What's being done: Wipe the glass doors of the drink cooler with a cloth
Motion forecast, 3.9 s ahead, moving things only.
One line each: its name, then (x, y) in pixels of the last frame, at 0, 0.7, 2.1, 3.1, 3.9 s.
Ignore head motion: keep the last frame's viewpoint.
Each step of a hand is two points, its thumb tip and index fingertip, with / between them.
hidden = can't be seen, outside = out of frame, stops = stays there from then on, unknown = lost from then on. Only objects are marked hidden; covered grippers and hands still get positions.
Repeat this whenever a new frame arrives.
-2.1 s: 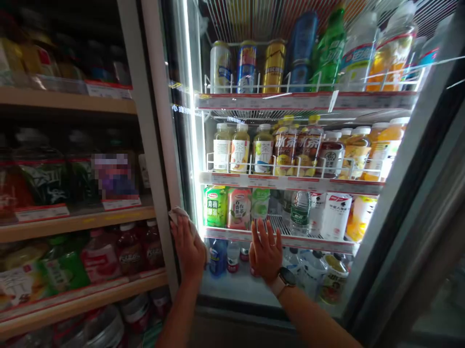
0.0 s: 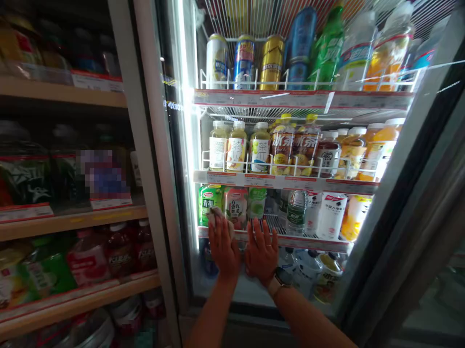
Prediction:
light gray cleaning cloth: (219, 218) (186, 219) (241, 229) (210, 218) (231, 222)
left hand: (231, 236)/(225, 222) (200, 238)/(192, 224) (239, 247)/(244, 234) (218, 237)/(218, 223) (233, 241)/(239, 227)

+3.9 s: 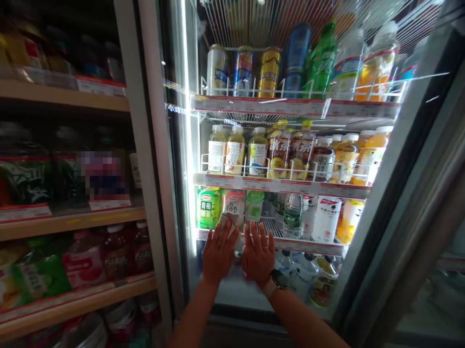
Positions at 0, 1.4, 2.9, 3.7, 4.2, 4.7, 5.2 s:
light gray cleaning cloth: (228, 224) (200, 221) (197, 222) (214, 219) (223, 224) (178, 219) (228, 232)
left hand: (230, 243)/(236, 229) (213, 238)/(207, 224) (203, 242)/(204, 227) (218, 238)/(218, 223) (231, 246)/(230, 231) (193, 235)/(184, 220) (227, 250)/(237, 237)

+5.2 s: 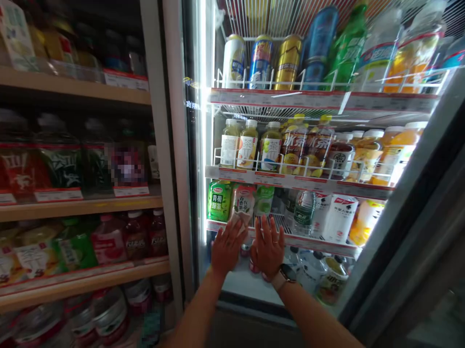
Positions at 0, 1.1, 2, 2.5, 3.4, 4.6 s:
light gray cleaning cloth: (239, 223) (195, 207) (243, 223) (198, 230) (198, 214) (237, 214)
left hand: (238, 240)/(248, 229) (209, 225)/(203, 210) (245, 242)/(250, 229) (208, 235)/(193, 225) (208, 224)/(196, 210) (246, 236)/(241, 221)

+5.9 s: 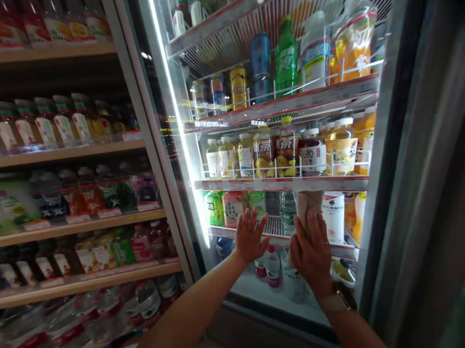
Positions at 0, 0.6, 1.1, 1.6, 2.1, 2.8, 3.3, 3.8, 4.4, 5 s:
light gray cleaning cloth: (309, 208) (289, 219) (279, 256) (301, 230) (352, 232) (325, 233) (275, 253) (329, 236) (340, 233) (337, 237)
left hand: (269, 235)/(266, 217) (269, 240)/(266, 220) (269, 245)/(265, 223) (269, 243)/(266, 222) (270, 243)/(266, 223) (268, 242)/(266, 223) (266, 240)/(265, 222) (271, 250)/(267, 233) stops
right hand: (294, 236)/(297, 219) (303, 242)/(295, 227) (295, 272)/(275, 264) (298, 252)/(298, 238) (336, 249)/(346, 232) (328, 249)/(324, 234) (286, 270)/(270, 261) (321, 255)/(319, 239) (327, 250)/(333, 235) (335, 254)/(333, 239)

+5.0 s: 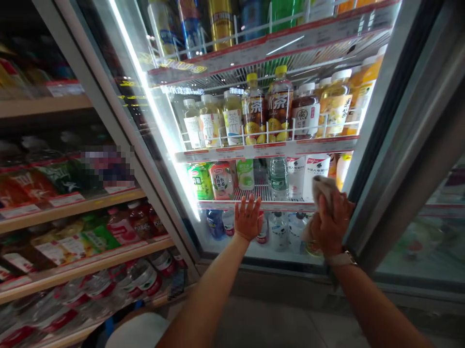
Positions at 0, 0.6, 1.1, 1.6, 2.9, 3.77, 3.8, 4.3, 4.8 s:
light gray cleaning cloth: (323, 195) (276, 217) (271, 216) (322, 197) (268, 222) (278, 211) (288, 204) (267, 220) (335, 190)
right hand: (320, 211)/(322, 198) (286, 226)/(272, 220) (281, 230)/(266, 222) (319, 211)/(318, 198) (282, 233)/(272, 231) (293, 223)/(281, 216) (299, 219)/(288, 211) (281, 233)/(266, 229) (325, 207)/(328, 193)

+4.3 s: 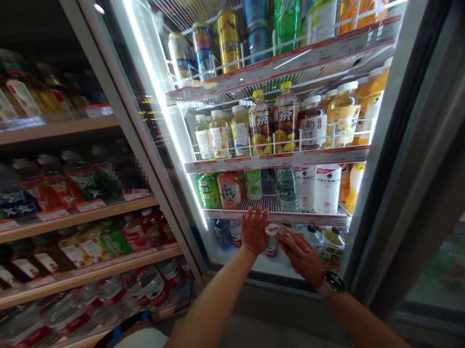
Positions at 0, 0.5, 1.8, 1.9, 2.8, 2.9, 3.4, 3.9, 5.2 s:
light gray cleaning cloth: (275, 231) (347, 203) (281, 233) (286, 226) (330, 206) (364, 196) (278, 231) (305, 212) (336, 205)
left hand: (268, 227)/(265, 212) (269, 233)/(266, 217) (269, 208)/(268, 188) (269, 208)/(267, 189) (269, 221)/(268, 203) stops
right hand: (289, 246)/(274, 241) (337, 220)/(338, 206) (294, 247)/(277, 243) (301, 236)/(286, 231) (326, 227)/(316, 217) (350, 217)/(352, 203) (291, 244)/(278, 240) (309, 228)/(297, 217) (340, 220)/(333, 209)

